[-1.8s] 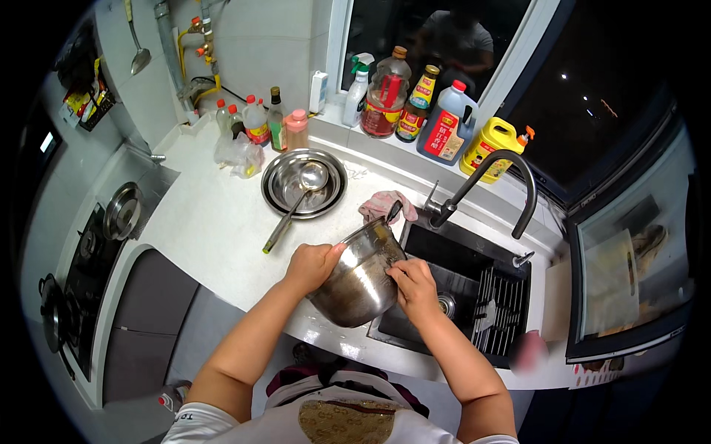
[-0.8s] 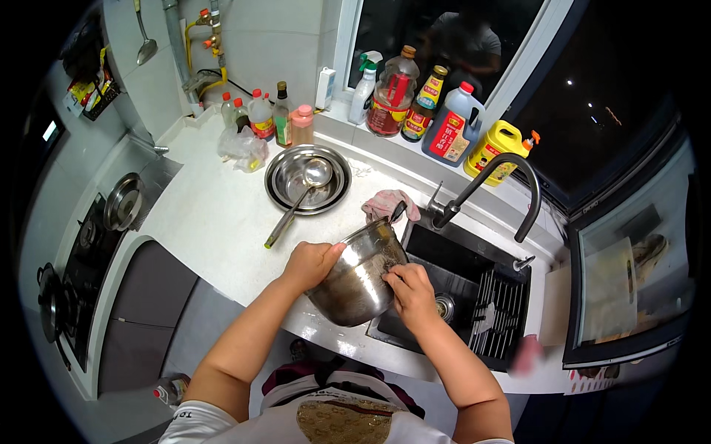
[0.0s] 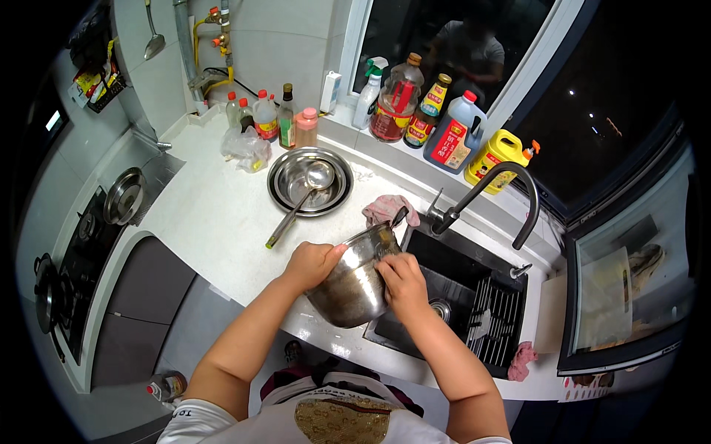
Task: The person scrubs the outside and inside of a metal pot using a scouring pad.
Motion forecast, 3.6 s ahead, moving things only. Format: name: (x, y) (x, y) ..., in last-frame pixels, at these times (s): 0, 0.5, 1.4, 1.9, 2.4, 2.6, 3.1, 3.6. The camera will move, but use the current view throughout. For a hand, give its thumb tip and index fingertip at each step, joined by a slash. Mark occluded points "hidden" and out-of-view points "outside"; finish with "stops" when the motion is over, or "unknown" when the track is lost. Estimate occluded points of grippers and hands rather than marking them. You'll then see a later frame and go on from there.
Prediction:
steel pot with black handles: (355, 276) (356, 277) (356, 272) (362, 271) (363, 270) (363, 270) (371, 265) (369, 263)
steel wool scouring pad: (380, 261) (359, 268) (372, 259) (369, 266) (361, 270) (363, 274) (369, 284) (372, 270)
right hand: (388, 278)/(380, 264) (364, 288)/(356, 273) (377, 274)/(366, 261) (370, 268)/(370, 263) (365, 272)/(365, 270) (374, 261)/(374, 258) (363, 275)/(366, 276) (367, 260)/(367, 262)

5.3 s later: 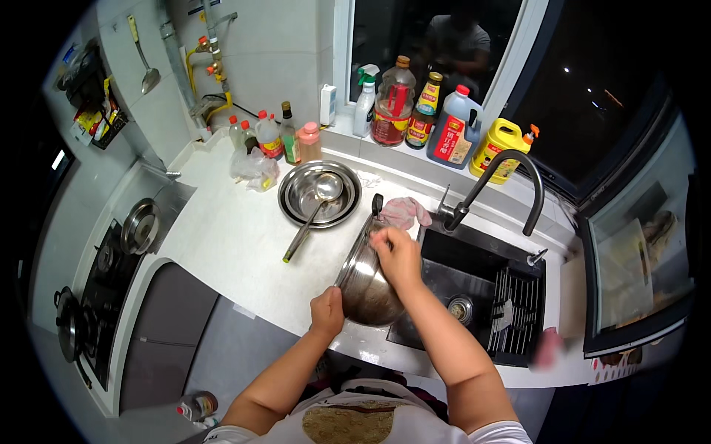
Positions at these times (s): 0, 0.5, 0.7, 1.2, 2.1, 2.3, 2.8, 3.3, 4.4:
steel pot with black handles: (375, 274) (375, 275) (373, 276) (376, 274) (381, 265) (382, 261) stops
steel wool scouring pad: (383, 241) (386, 226) (385, 227) (384, 232) (367, 278) (363, 289) (367, 270) (371, 251) hidden
left hand: (336, 289)/(338, 302) (334, 293)/(335, 309) (333, 298)/(333, 313) (337, 294)/(338, 309) (343, 278)/(347, 290) (345, 283)/(345, 289) (355, 296)/(345, 289) (351, 288)/(342, 288) (351, 275)/(351, 269)
right hand: (376, 245)/(373, 244) (378, 224)/(381, 226) (365, 257)/(367, 258) (375, 231)/(378, 232) (356, 302)/(350, 290) (374, 306)/(363, 294) (355, 280)/(353, 278) (365, 246)/(367, 242) (368, 232)/(371, 230)

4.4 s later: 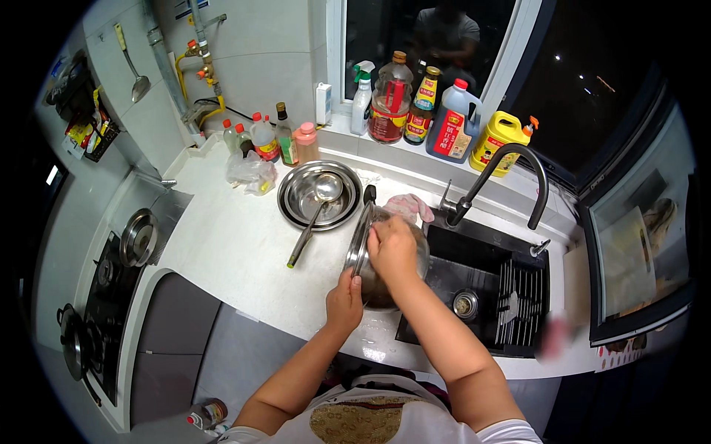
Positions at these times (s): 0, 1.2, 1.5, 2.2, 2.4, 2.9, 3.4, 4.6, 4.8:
left hand: (356, 277)/(355, 271) (374, 291)/(361, 285) (373, 295)/(357, 286) (374, 290)/(364, 284) (365, 287)/(353, 280) (362, 288)/(349, 282) (356, 285)/(349, 282) (342, 270)/(337, 281) (333, 268)/(333, 281)
right hand: (371, 233)/(375, 230) (366, 238)/(367, 238) (357, 255)/(360, 253) (368, 227)/(370, 229) (350, 274)/(353, 276) (346, 282)/(348, 284) (345, 275)/(347, 275) (365, 276)/(351, 262) (361, 274)/(348, 265)

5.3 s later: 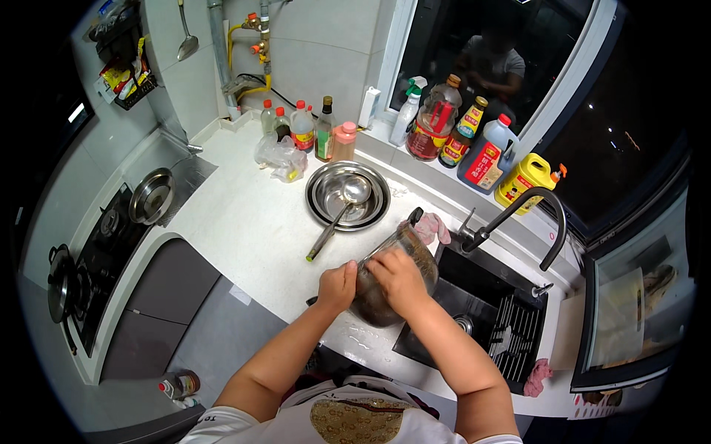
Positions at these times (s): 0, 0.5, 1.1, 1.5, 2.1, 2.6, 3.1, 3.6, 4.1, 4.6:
steel wool scouring pad: (371, 263) (373, 258) (378, 260) (399, 259) (408, 231) (406, 252) (407, 246) (386, 282) (377, 295) (376, 283)
left hand: (353, 262)/(353, 276) (356, 261)/(357, 271) (359, 261)/(359, 275) (373, 262)/(372, 276) (374, 262)/(372, 281) (374, 270)/(370, 288) (372, 272)/(367, 291) (364, 270)/(368, 293) (361, 270)/(363, 294) (356, 262)/(358, 289)
right hand: (375, 277)/(368, 264) (375, 258)/(378, 251) (381, 256)/(385, 256) (391, 253)/(395, 257) (402, 231)/(403, 234) (398, 248)/(399, 250) (401, 241)/(402, 246) (378, 273)/(379, 276) (368, 295)/(371, 296) (372, 274)/(374, 273)

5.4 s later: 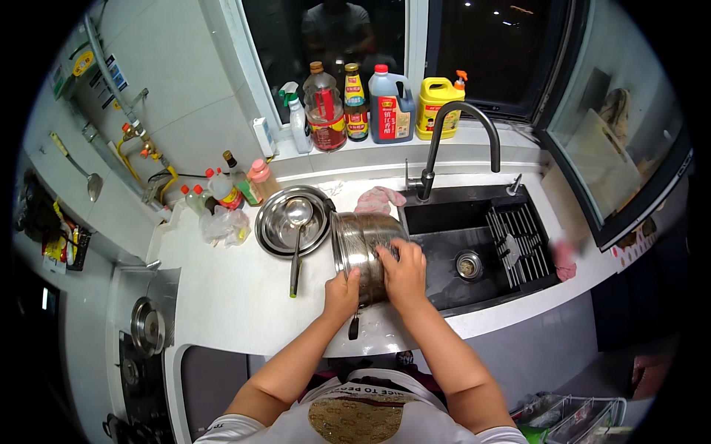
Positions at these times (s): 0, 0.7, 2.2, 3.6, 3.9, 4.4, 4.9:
steel pot with black handles: (369, 258) (380, 267) (378, 265) (384, 259) (386, 253) stops
steel wool scouring pad: (386, 252) (377, 247) (375, 265) (390, 259) (395, 257) (392, 264) (412, 257)
left hand: (356, 270)/(354, 282) (357, 253)/(355, 242) (349, 299)/(339, 249) (350, 293)/(345, 231) (360, 284)/(352, 218) (353, 296)/(340, 250) (368, 283)/(364, 253)
right hand: (386, 262)/(379, 248) (382, 259)/(374, 243) (381, 275)/(369, 263) (398, 272)/(389, 258) (401, 270)/(394, 255) (396, 279)/(388, 263) (411, 265)/(410, 255)

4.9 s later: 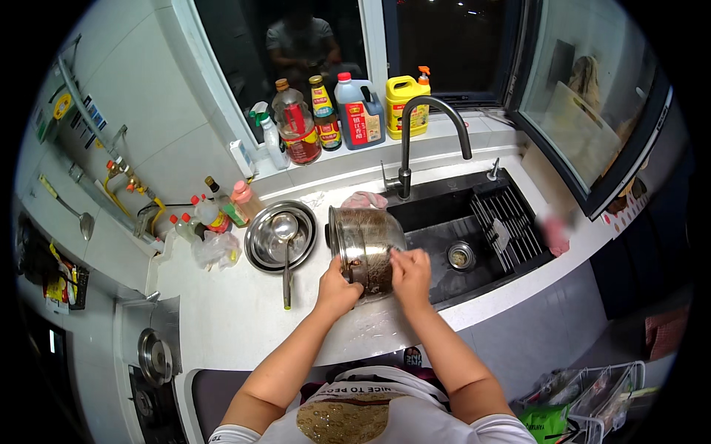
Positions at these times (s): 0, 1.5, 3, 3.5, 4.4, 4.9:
steel wool scouring pad: (394, 254) hidden (362, 265) (362, 263) (367, 265) (376, 238)
right hand: (395, 263)/(392, 252) (374, 267)/(374, 266) (369, 263)/(366, 260) (363, 259)/(361, 256) (377, 270)/(369, 264) (372, 247)/(367, 244)

